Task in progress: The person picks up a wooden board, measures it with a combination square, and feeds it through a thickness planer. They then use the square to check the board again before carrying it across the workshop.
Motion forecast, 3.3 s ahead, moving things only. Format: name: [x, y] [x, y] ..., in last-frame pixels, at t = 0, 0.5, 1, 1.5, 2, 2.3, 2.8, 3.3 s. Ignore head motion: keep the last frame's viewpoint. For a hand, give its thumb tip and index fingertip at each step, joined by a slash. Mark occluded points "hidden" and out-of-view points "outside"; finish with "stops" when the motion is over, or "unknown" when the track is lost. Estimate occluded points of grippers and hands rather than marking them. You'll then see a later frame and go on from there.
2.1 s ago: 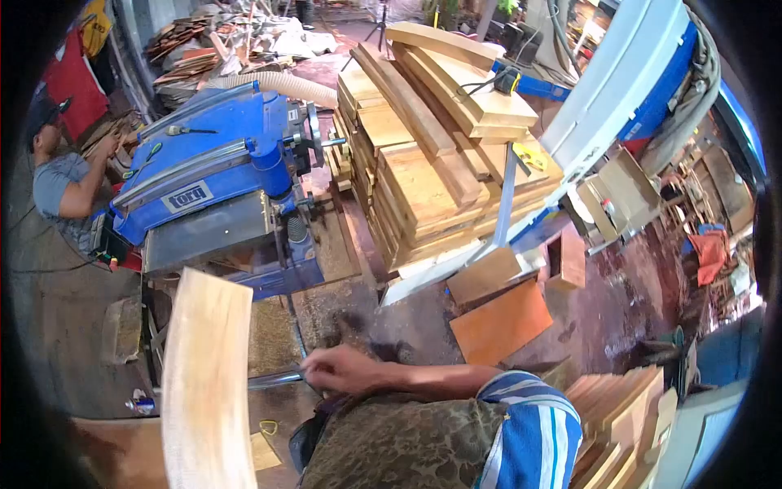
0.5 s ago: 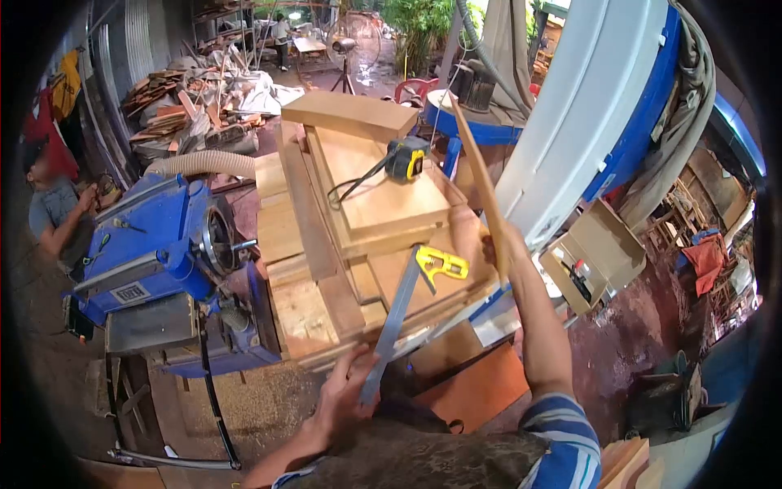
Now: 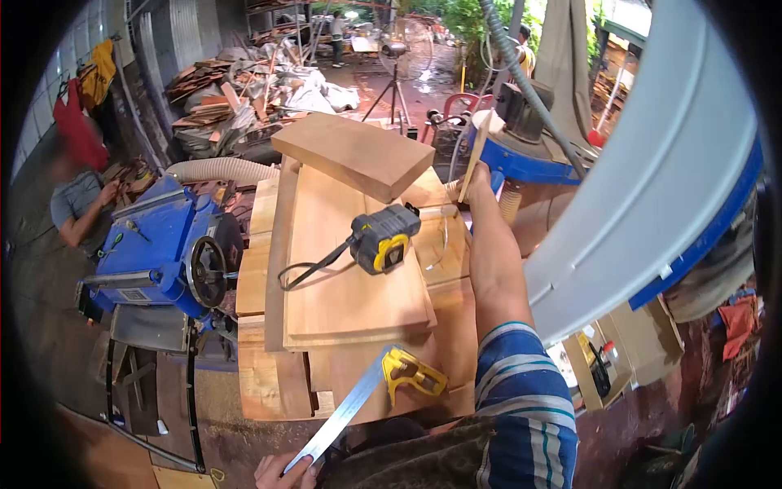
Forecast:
pale wooden board: [480, 144] [481, 133] [480, 128] [478, 124] [477, 116] [475, 129] [483, 139] [485, 142]
left hand: [307, 468]/[306, 458] [312, 460]/[307, 451] [306, 451]/[305, 441] [307, 449]/[306, 440] [308, 451]/[308, 442] [308, 450]/[307, 439] stops
right hand: [476, 159]/[469, 167] [476, 136]/[471, 142] [477, 129]/[468, 131] [479, 121]/[469, 124] [472, 122]/[463, 117] [478, 124]/[459, 125] [475, 148]/[462, 151] [474, 153]/[465, 156]

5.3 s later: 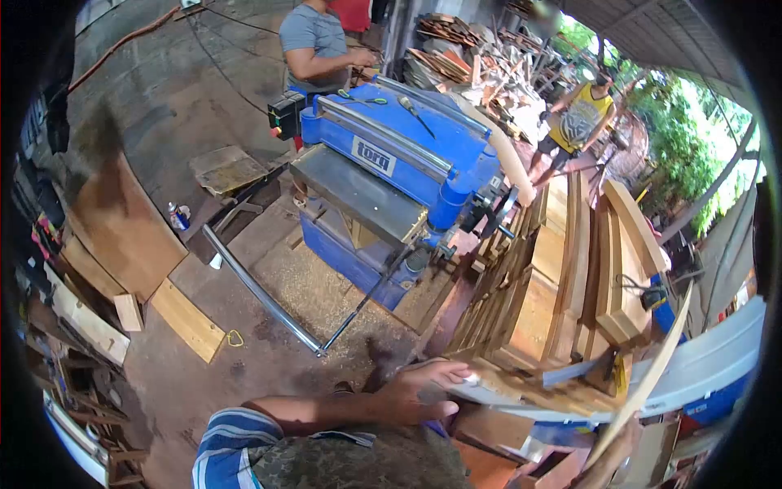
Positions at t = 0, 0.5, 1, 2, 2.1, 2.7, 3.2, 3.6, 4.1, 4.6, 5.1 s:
pale wooden board: [650, 381] [573, 343] [348, 178] [359, 160] [352, 156] [312, 160] [321, 174] [303, 162] stops
left hand: [452, 407]/[463, 364] [421, 390]/[428, 378] [232, 308]/[246, 301] [258, 258]/[262, 261] [266, 251]/[271, 257] [289, 230]/[288, 238] [300, 223]/[303, 231] [278, 272]/[272, 258] [277, 279]/[275, 272] stops
right hand: [641, 416]/[636, 414] [490, 398]/[535, 400] [501, 247]/[490, 247] [504, 200]/[501, 195] [505, 216]/[500, 215] [419, 338]/[416, 342] [402, 300]/[417, 305] [352, 298]/[377, 293] [351, 304]/[375, 294] stops

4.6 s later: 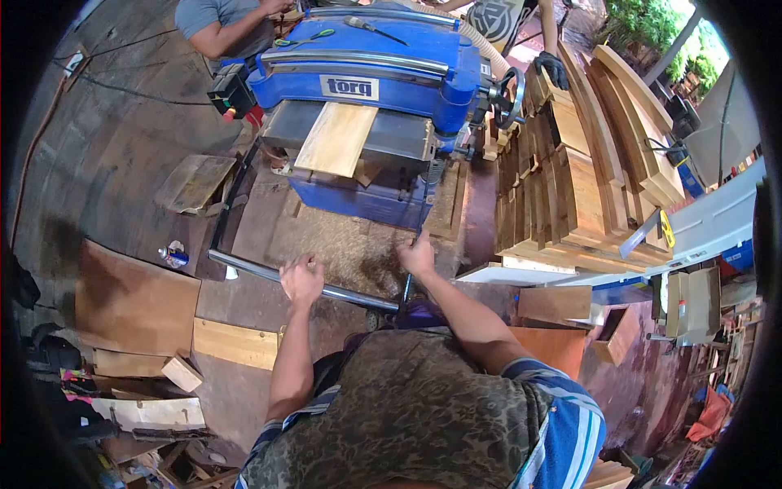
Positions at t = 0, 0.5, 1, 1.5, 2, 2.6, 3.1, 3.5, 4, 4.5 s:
right hand: [402, 247]/[423, 227] [406, 246]/[424, 225] [406, 245]/[421, 230] [405, 244]/[422, 227] [406, 246]/[418, 228] [405, 246]/[419, 229] [405, 245]/[416, 230] [440, 209]/[435, 216] [521, 115]/[506, 112] [506, 114]/[500, 110]

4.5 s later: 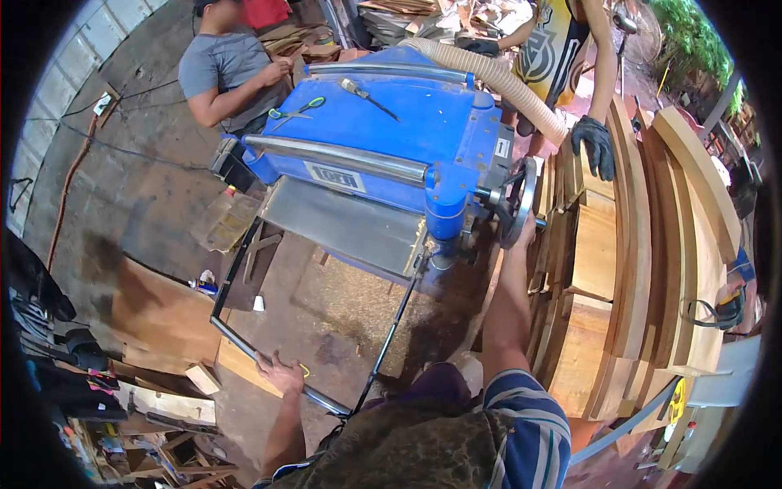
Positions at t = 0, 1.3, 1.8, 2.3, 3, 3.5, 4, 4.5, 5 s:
pale wooden board: [169, 388] [169, 388] [169, 388] [169, 388] [169, 388] [438, 37] [216, 278] [223, 347] [209, 349]
left hand: [295, 364]/[276, 355] [294, 365]/[278, 355] [294, 364]/[278, 355] [296, 365]/[279, 355] [280, 282]/[269, 270] [461, 77]/[461, 76] [232, 313]/[251, 299] [232, 374]/[242, 367] [279, 339]/[277, 338]
right hand: [529, 205]/[520, 200] [525, 205]/[516, 198] [524, 205]/[520, 193] [521, 206]/[518, 191] [540, 159]/[547, 145] [548, 186]/[532, 183] [471, 305]/[480, 294] [377, 344]/[396, 331] [375, 341]/[401, 325]

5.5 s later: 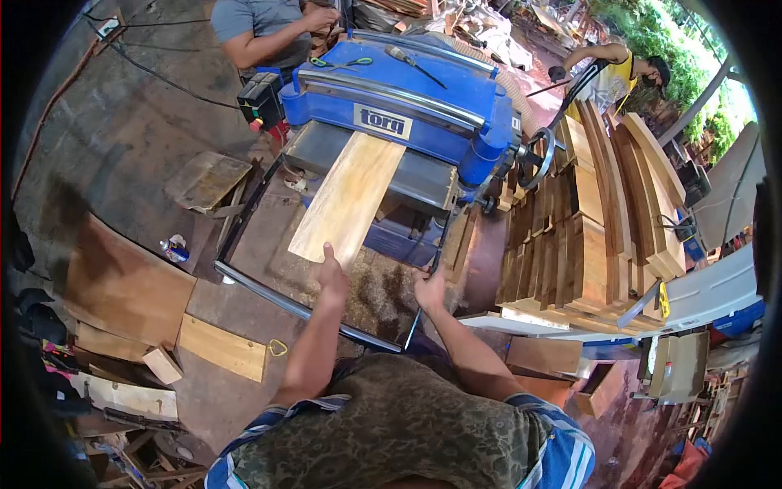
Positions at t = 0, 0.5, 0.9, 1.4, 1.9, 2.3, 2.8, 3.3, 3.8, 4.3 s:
left hand: [330, 244]/[324, 248] [326, 249]/[311, 251] [315, 286]/[310, 285] stops
right hand: [415, 271]/[435, 261] [414, 272]/[439, 258] [415, 276]/[438, 259] [418, 276]/[438, 258] [416, 276]/[439, 258] [418, 274]/[429, 262] [415, 276]/[427, 263] [416, 277]/[427, 263] [418, 278]/[446, 255] [406, 125]/[422, 90]

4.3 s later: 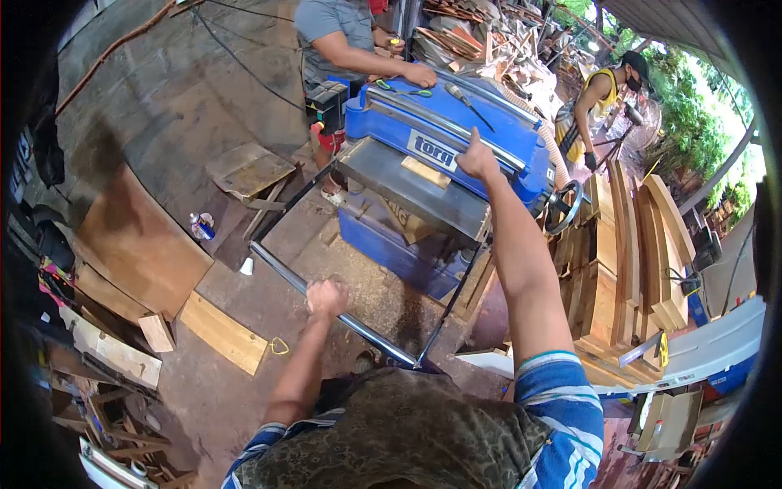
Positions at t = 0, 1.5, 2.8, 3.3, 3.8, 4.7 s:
left hand: [345, 285]/[339, 284] [341, 283]/[339, 282] [343, 284]/[337, 283] [426, 191]/[416, 190] [492, 164]/[486, 162] [494, 119]/[483, 122]
right hand: [460, 156]/[477, 128] [423, 307]/[426, 308] [532, 265]/[525, 262] [580, 192]/[571, 190] [577, 187]/[573, 179] [577, 187]/[573, 181]

